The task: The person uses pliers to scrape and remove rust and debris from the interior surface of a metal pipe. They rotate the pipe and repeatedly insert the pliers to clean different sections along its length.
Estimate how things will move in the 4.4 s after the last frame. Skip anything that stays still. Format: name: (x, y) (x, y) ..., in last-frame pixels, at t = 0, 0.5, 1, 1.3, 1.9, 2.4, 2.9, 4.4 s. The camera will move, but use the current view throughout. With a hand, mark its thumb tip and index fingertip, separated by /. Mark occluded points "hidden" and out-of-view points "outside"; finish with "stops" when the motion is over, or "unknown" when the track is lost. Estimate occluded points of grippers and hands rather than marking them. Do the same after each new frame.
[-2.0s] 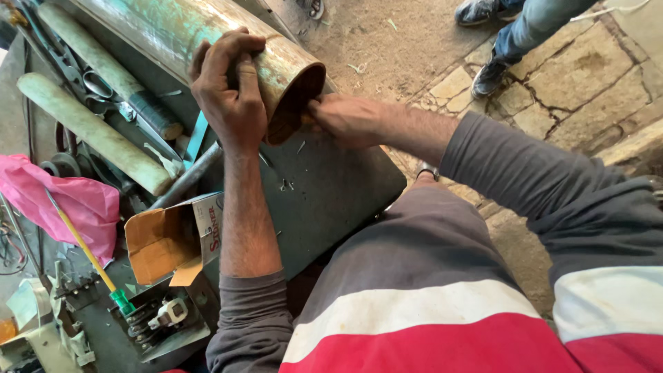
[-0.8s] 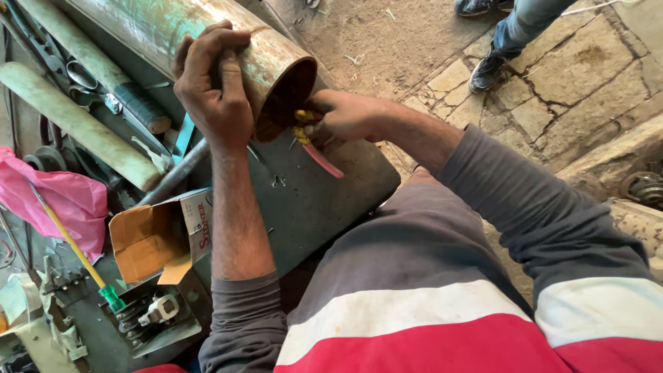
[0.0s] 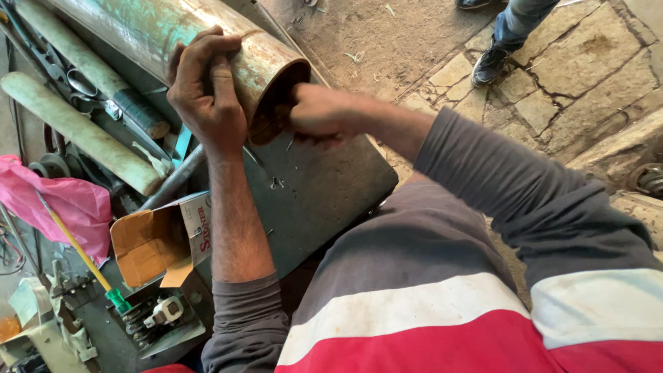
large rusty metal pipe: (181, 29) (176, 28) (205, 41) (213, 49) (238, 71) (210, 54) (189, 19) (254, 66)
red and yellow handled pliers: (290, 116) (291, 115) (430, 106) (425, 139) (397, 160) (314, 210) (294, 194) (301, 201)
left hand: (216, 55)/(232, 43) (217, 55)/(233, 40) (216, 55)/(232, 41) (214, 56)/(232, 42) (203, 63)/(206, 47) (179, 64)/(188, 41) (147, 47)/(164, 30) (230, 38)/(231, 35)
right hand: (287, 119)/(285, 126) (284, 126)/(292, 108) (425, 124)/(424, 125) (421, 144)/(415, 147) (384, 184)/(380, 155) (315, 238)/(301, 209) (290, 221)/(280, 207) (308, 221)/(302, 180)

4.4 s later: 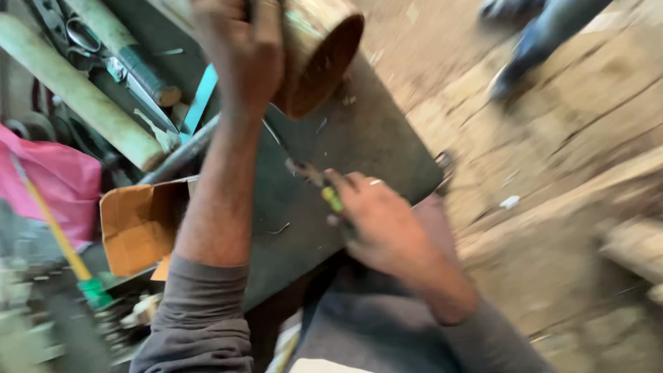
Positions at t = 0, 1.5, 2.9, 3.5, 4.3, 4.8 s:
large rusty metal pipe: (290, 31) outside outside outside outside outside
red and yellow handled pliers: (328, 193) (314, 189) stops
left hand: outside (276, 111)/(247, 49) (283, 133)/(240, 109) (286, 140)/(232, 108) (284, 137)/(252, 70) (292, 136)/(239, 92)
right hand: (330, 217)/(328, 170) (355, 83)/(354, 32) unknown

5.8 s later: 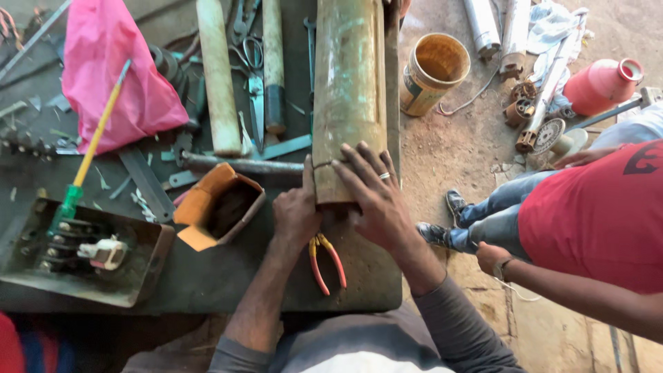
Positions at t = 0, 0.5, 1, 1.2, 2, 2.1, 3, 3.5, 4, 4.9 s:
large rusty metal pipe: (351, 78) (349, 68) (348, 83) (355, 87) (347, 120) (346, 128) (350, 92) (351, 119) (350, 126) (357, 141)
red and yellow handled pliers: (324, 254) (324, 254) (324, 254) (324, 254) (324, 254) (324, 254) (391, 272) (384, 276) (364, 246) (401, 236)
left hand: (315, 205)/(305, 155) (324, 208)/(306, 154) (311, 214)/(312, 161) (326, 218)/(337, 168) (348, 193)/(352, 177) (350, 193)/(356, 175) (380, 180)/(381, 174) (382, 178)/(379, 177) (386, 175)/(386, 174) (385, 179)/(387, 177)
right hand: (359, 206)/(338, 162) (362, 198)/(335, 170) (358, 199)/(347, 197) (376, 209)/(373, 193) (358, 209)/(353, 176) (371, 218)/(378, 186) (392, 284)/(388, 263) (388, 291)/(378, 279) (366, 248)/(357, 234) (411, 248)/(413, 234)

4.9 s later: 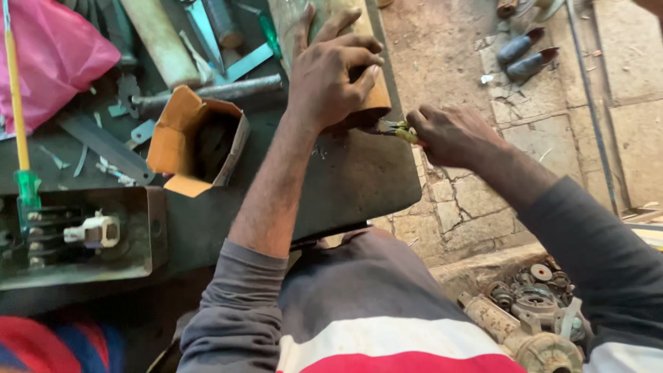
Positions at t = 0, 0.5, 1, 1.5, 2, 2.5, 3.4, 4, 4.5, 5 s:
large rusty metal pipe: (331, 26) (339, 48) (336, 41) (334, 36) (333, 34) (335, 42) (331, 36) (328, 35) (329, 31) (332, 41)
red and yellow handled pliers: (404, 132) (377, 149) (375, 145) (381, 141) (377, 140) (389, 163) (364, 147) (367, 151) (356, 155) (356, 152)
left hand: (376, 66)/(377, 63) (372, 64)/(373, 60) (373, 63)/(373, 59) (370, 63)/(373, 60) (360, 66)/(369, 64) (357, 65)/(367, 61) (361, 68)/(371, 64) (365, 74)/(374, 67) stops
right hand: (417, 142)/(415, 126) (380, 150)/(367, 150) (377, 148)/(365, 153) (380, 138)/(368, 148) (381, 153)/(382, 147) (404, 159)/(397, 148) (359, 147)/(356, 151) (376, 152)/(357, 150) (358, 153)/(336, 148) (361, 149)/(336, 144)

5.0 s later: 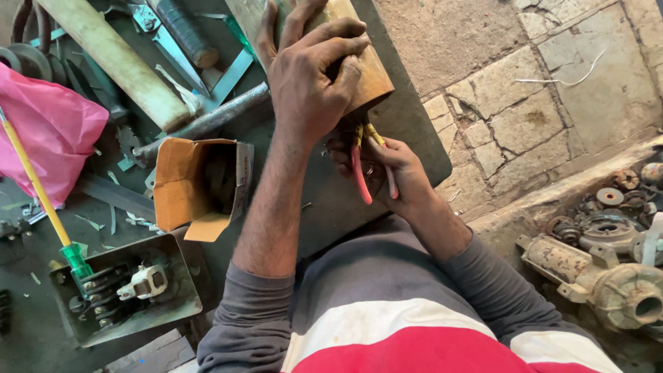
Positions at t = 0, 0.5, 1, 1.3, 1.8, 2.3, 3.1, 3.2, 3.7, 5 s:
large rusty metal pipe: (309, 29) (310, 30) (308, 30) (307, 30) (309, 32) (307, 32) (323, 44) (325, 43) (339, 65) (332, 61)
red and yellow handled pliers: (367, 143) (366, 143) (361, 143) (358, 143) (358, 141) (363, 140) (393, 125) (402, 156) (402, 145) (376, 131)
left hand: (354, 55)/(364, 40) (353, 55)/(363, 41) (352, 55)/(362, 39) (353, 56)/(361, 40) (352, 56)/(362, 40) (346, 56)/(359, 40) (351, 55)/(361, 42) (349, 52)/(359, 42) (341, 50)/(353, 40) (330, 52)/(346, 37)
right hand: (373, 136)/(345, 134) (375, 137)/(348, 134) (366, 139)/(346, 138) (363, 139)/(340, 136) (365, 137)/(342, 133) (368, 135)/(348, 134) (408, 143)/(405, 106) (409, 141)/(405, 121) (397, 162)/(398, 165) (368, 141)/(369, 142)

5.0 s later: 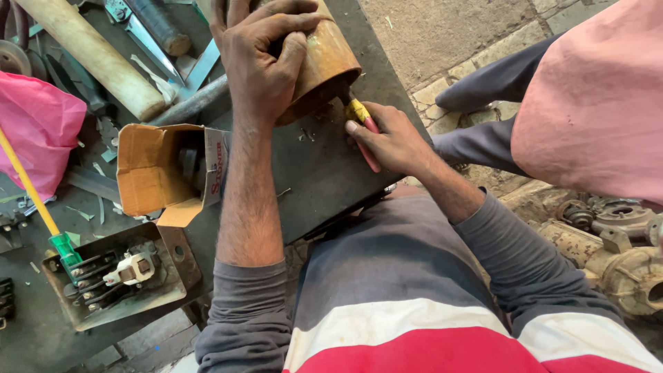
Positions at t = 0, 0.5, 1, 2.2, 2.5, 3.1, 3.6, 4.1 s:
large rusty metal pipe: (300, 41) (297, 37) (300, 38) (307, 52) (305, 55) (304, 55) (295, 41) (278, 5)
red and yellow handled pliers: (357, 114) (356, 113) (366, 122) (305, 138) (338, 128) (334, 120) (388, 102) (383, 139)
left hand: (297, 32)/(312, 15) (298, 30)/(317, 15) (299, 27)/(311, 11) (290, 30)/(302, 18) (292, 28)/(303, 22) (292, 28)/(306, 22) (291, 31)/(311, 16) (303, 31)/(327, 15)
right hand: (349, 125)/(353, 126) (347, 124)/(352, 121) (360, 139)/(368, 129) (295, 147)/(300, 149) (332, 134)/(329, 135) (325, 119)/(325, 120) (401, 105)/(396, 89) (382, 149)/(388, 155)

